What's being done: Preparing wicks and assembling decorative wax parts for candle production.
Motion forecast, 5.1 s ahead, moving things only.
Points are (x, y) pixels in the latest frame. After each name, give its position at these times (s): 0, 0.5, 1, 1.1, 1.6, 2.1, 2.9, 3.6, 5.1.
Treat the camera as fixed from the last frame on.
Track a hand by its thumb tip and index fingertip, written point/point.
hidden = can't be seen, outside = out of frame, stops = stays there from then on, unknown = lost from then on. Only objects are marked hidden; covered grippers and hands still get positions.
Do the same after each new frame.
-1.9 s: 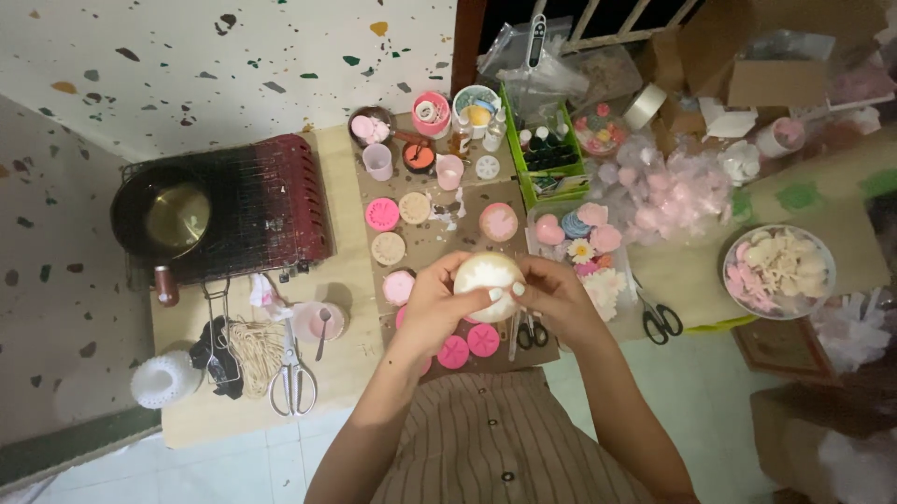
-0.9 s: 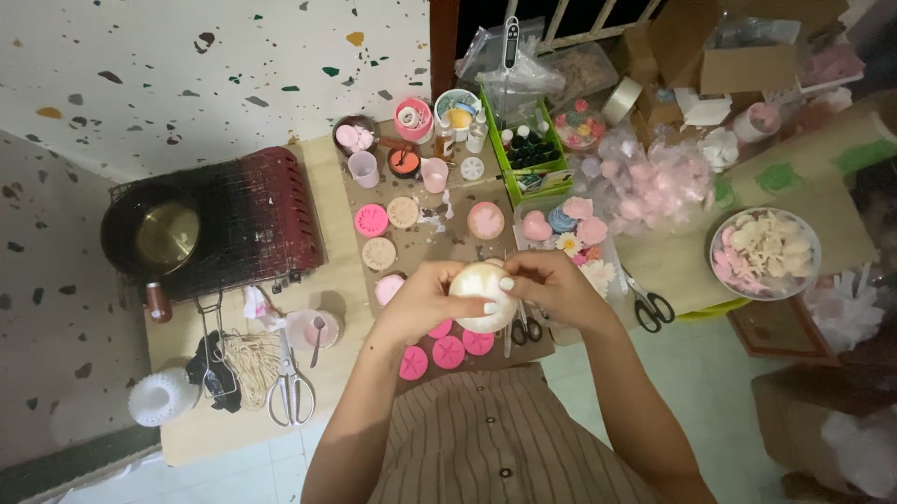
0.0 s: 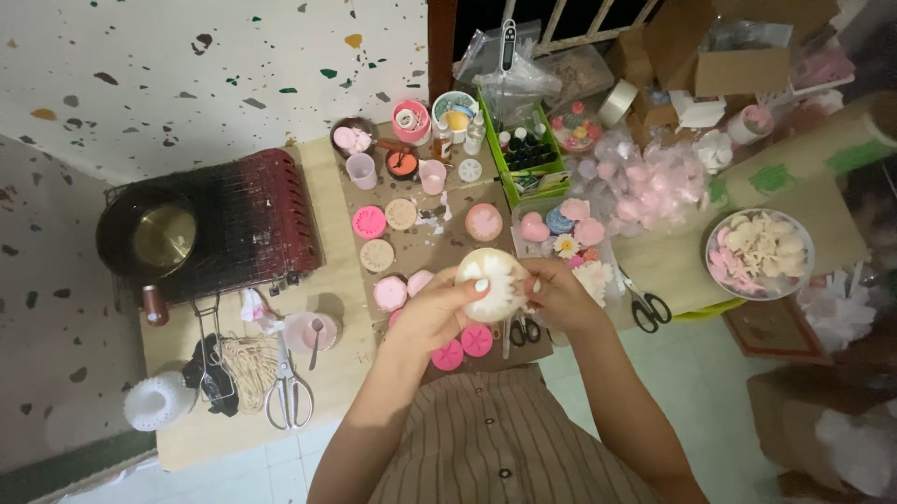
cream silicone flower mold: (491, 284) (483, 291) (488, 268) (484, 265) (494, 275) (487, 272) (496, 281) (499, 260) (494, 286)
white wax flower: (493, 287) (483, 293) (488, 271) (484, 267) (494, 280) (490, 277) (503, 285) (501, 262) (584, 256)
left hand: (484, 285)/(494, 270) (484, 288)/(489, 278) (483, 264)/(493, 258) (480, 262)/(486, 251) (484, 265)/(503, 267) (485, 263)/(493, 262) (496, 283)/(497, 264) (488, 264)/(494, 259) (475, 290)/(471, 282)
right hand: (526, 281)/(505, 283) (499, 315)/(499, 311) (502, 303)/(501, 285) (494, 295)/(496, 281) (519, 295)/(509, 287) (507, 295)/(498, 282) (526, 263)/(515, 267) (487, 291)/(511, 242) (617, 247)/(582, 238)

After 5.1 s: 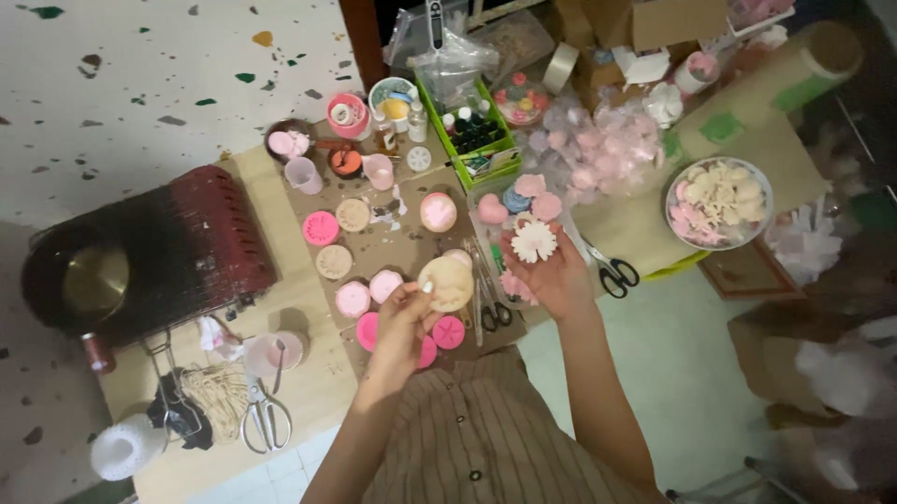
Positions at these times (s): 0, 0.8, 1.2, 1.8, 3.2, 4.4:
cream silicone flower mold: (446, 284) (435, 287) (259, 345) (213, 409) (337, 271) (389, 297)
white wax flower: (533, 239) (562, 240) (553, 227) stops
left hand: (426, 293)/(422, 284) (411, 297)/(412, 288) (243, 365)/(247, 359) (180, 431)/(182, 414) (319, 298)/(315, 288) (379, 305)/(376, 300)
right hand: (562, 226)/(527, 222) (567, 234)/(574, 227) (430, 301)/(426, 293) (317, 369)/(314, 365) (344, 287)/(364, 258) (388, 303)/(395, 277)

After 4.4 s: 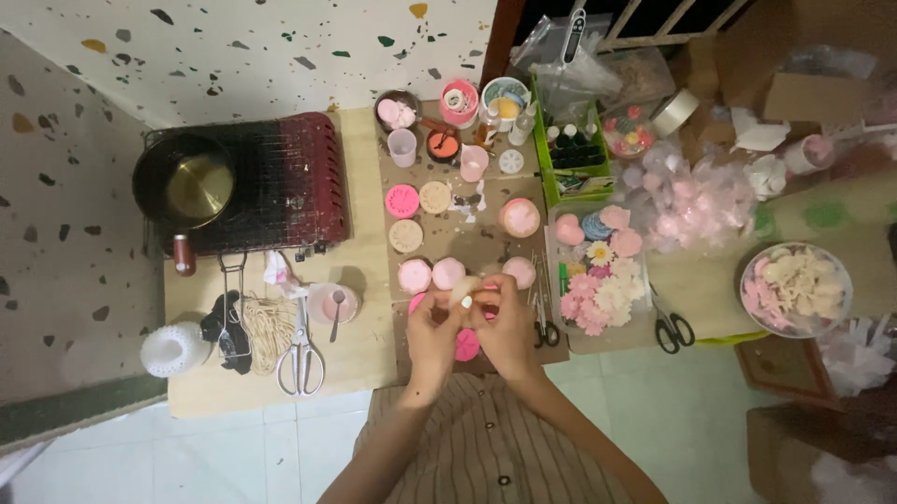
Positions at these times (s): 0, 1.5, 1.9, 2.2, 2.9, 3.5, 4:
cream silicone flower mold: (469, 295) (430, 227) stops
shallow silicone mold with pink wax: (519, 272) (519, 272) (519, 272) (519, 272) (519, 272) (509, 281) (469, 266)
tall peach silicone mold: (519, 217) (519, 217) (510, 216) (508, 221) (501, 211) (512, 214) (512, 214)
left hand: (465, 301)/(461, 295) (370, 338)/(376, 329) (378, 339)/(381, 331) (384, 340)/(389, 333) (378, 355)/(380, 346) (391, 353)/(393, 345) (473, 289)/(454, 258)
right hand: (473, 302)/(488, 279) (439, 216)/(435, 209) (491, 215)/(495, 200) (492, 233)/(499, 193) (483, 226)/(503, 179) (496, 298)/(497, 258) (477, 264)/(491, 254)

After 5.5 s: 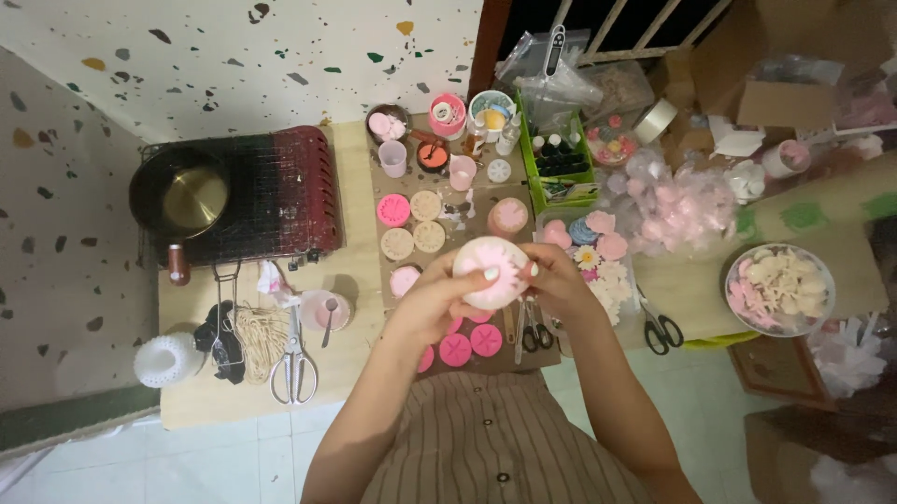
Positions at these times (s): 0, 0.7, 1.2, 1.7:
left hand: (486, 271)/(492, 255) (492, 274)/(504, 265) (479, 247)/(494, 252) (501, 281)/(504, 266)
right hand: (524, 266)/(502, 261) (522, 291)/(508, 290) (501, 296)/(495, 280) (523, 266)/(513, 270)

